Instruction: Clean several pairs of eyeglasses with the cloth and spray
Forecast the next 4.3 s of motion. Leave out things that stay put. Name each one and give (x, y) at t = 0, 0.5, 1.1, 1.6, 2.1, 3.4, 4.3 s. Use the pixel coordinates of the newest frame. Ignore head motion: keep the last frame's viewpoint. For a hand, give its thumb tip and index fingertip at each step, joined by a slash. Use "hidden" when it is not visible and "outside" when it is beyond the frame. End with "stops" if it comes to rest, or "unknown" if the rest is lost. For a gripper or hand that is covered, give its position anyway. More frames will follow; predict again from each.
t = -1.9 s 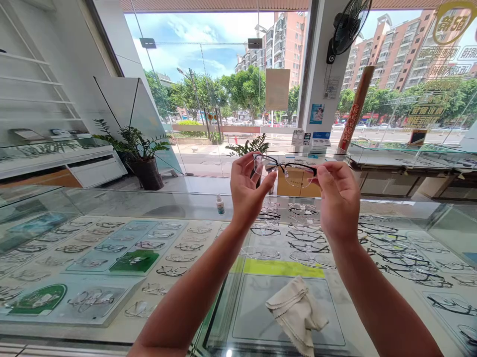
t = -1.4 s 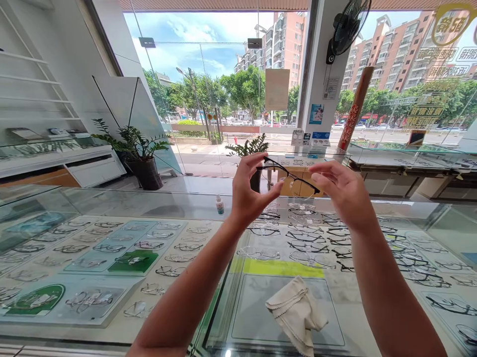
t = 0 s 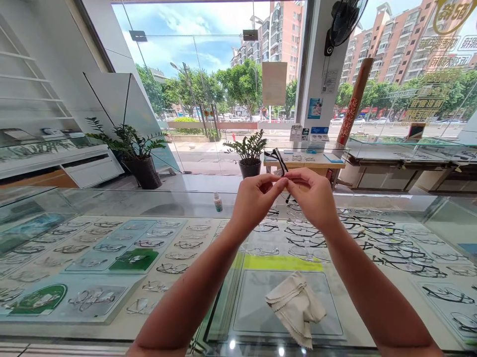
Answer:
black half-rim eyeglasses: (280, 172) (269, 216) (264, 237) (258, 240) stops
thin black round eyeglasses: (265, 227) (265, 227) (265, 227) (266, 226) (272, 215) (281, 174) (280, 178)
left hand: (289, 182)/(287, 187) (263, 217)/(262, 217) (260, 245)/(260, 238) (260, 230)/(262, 226) (267, 217)/(267, 217) (288, 181)/(280, 182) (277, 182)/(270, 183)
right hand: (282, 182)/(281, 179) (293, 186)/(309, 202) (298, 189)/(320, 206) (296, 189)/(317, 207) (295, 191)/(315, 208) (288, 185)/(289, 187) (299, 185)/(301, 190)

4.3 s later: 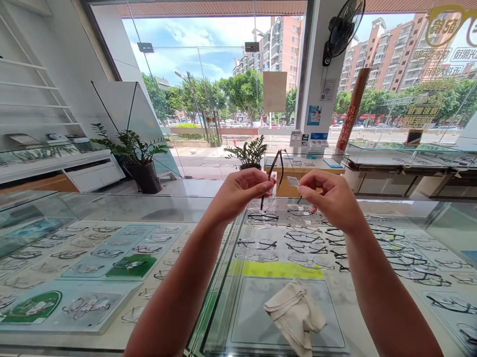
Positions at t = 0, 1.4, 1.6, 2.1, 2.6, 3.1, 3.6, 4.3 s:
thin black round eyeglasses: (279, 182) (276, 184) (282, 187) (281, 190) stops
left hand: (276, 186)/(270, 187) (277, 189)/(267, 192) (285, 193)/(273, 196) (284, 190)/(275, 198) stops
right hand: (298, 190)/(300, 194) (297, 212)/(308, 220) (290, 209)/(293, 208) (287, 211)/(284, 215) (285, 208)/(288, 216) (283, 208)/(289, 218) stops

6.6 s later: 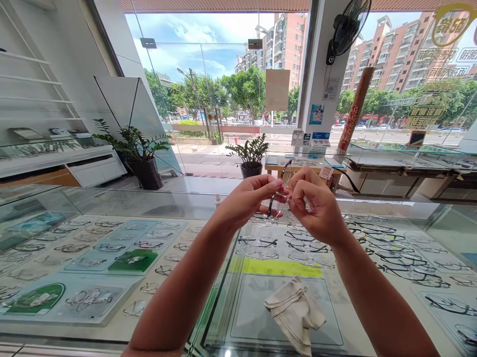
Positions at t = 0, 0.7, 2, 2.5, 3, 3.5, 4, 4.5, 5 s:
thin black round eyeglasses: (282, 187) (274, 172) (267, 166) (281, 179) (287, 205) (305, 209) (306, 210) (294, 222) (286, 231)
small spray bottle: hidden hidden (218, 206) (218, 206) (218, 206) (218, 206) (222, 200) (258, 225) (264, 233)
left hand: (286, 184)/(281, 193) (273, 164)/(268, 175) (276, 171)/(268, 175) (288, 185)/(277, 187) (283, 203)/(280, 205) (232, 210)/(226, 200) (232, 205)/(233, 202) (253, 203)/(264, 230) (268, 212)/(269, 237)
right hand: (291, 201)/(304, 211) (302, 189)/(309, 206) (295, 188)/(303, 188) (280, 199)/(280, 183) (284, 216)/(282, 206) (298, 220)/(294, 215) (301, 217)/(296, 215) (291, 225)/(286, 232) (281, 233)/(278, 243)

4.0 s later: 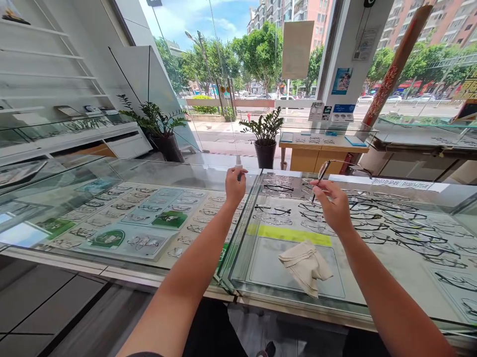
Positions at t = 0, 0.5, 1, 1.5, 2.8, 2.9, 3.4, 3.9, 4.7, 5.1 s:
thin black round eyeglasses: (320, 181) (308, 191) (299, 199) (306, 195) (313, 190) (313, 190) (315, 188) (314, 188) (326, 182) (325, 182)
small spray bottle: (238, 170) (274, 188) (279, 197) (280, 197) (280, 193) (279, 193) (240, 174) (237, 182) stops
left hand: (247, 176)/(248, 173) (269, 170)/(278, 196) (283, 181)/(283, 204) (284, 180)/(284, 204) (286, 180)/(286, 193) (286, 181)/(285, 193) (250, 178)/(242, 175) (245, 187)/(237, 179) (312, 256)/(303, 247) (314, 256)/(304, 247)
right hand: (315, 188)/(310, 186) (305, 194)/(299, 200) (295, 200)/(291, 209) (302, 194)/(296, 200) (311, 187)/(304, 192) (311, 187)/(304, 192) (312, 187)/(307, 191) (311, 188)/(305, 193) (323, 180)/(317, 184) (319, 181)/(315, 186)

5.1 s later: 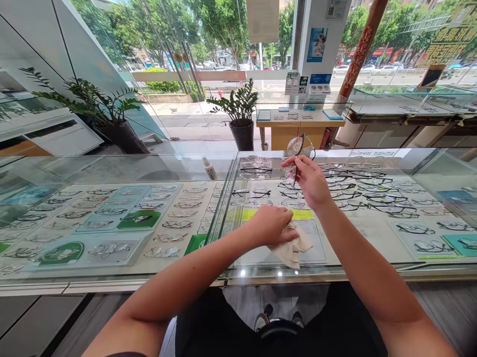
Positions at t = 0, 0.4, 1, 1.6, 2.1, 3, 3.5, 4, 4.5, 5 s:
thin black round eyeglasses: (299, 159) (299, 159) (301, 158) (279, 174) (276, 178) (274, 181) (273, 183) stops
beige cleaning cloth: (291, 244) (291, 243) (284, 207) (258, 172) (259, 174) (257, 176) (256, 181) (264, 174) (262, 175) (260, 175)
left hand: (295, 232)/(286, 226) (287, 224)/(287, 224) (286, 191)/(282, 196) (257, 160)/(252, 165) (260, 163)/(258, 169) (268, 172)/(261, 158) (267, 168)/(262, 174) (268, 171)/(263, 171) (267, 171)/(268, 176) (267, 171)/(264, 176)
right hand: (293, 158)/(289, 164) (294, 158)/(289, 165) (296, 157)/(291, 164) (277, 173)/(272, 182) (272, 179)/(268, 188) (271, 183)/(268, 193) (271, 186)/(268, 196) (271, 184)/(267, 193) (271, 184)/(268, 194) (268, 188)/(265, 196)

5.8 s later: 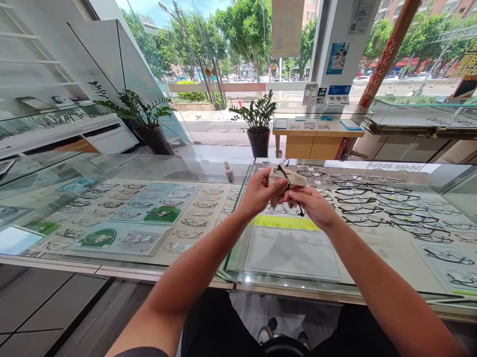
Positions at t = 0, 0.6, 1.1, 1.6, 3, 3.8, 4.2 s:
thin black round eyeglasses: (289, 186) (292, 185) (292, 186) (288, 189) (301, 176) (302, 178) (297, 177)
beige cleaning cloth: (284, 180) (284, 182) (285, 184) (283, 184) (291, 198) (292, 196) (284, 194)
left hand: (289, 180)/(283, 184) (291, 186)/(287, 177) (281, 172)/(282, 181) (288, 178)/(283, 182) (297, 190)/(296, 197) (301, 193)/(299, 192) (293, 181)/(290, 192)
right hand: (288, 194)/(284, 202) (293, 190)/(288, 198) (291, 191)/(287, 198) (286, 194)/(281, 202) (300, 178)/(290, 179) (299, 179)/(292, 182) (296, 181)/(283, 180)

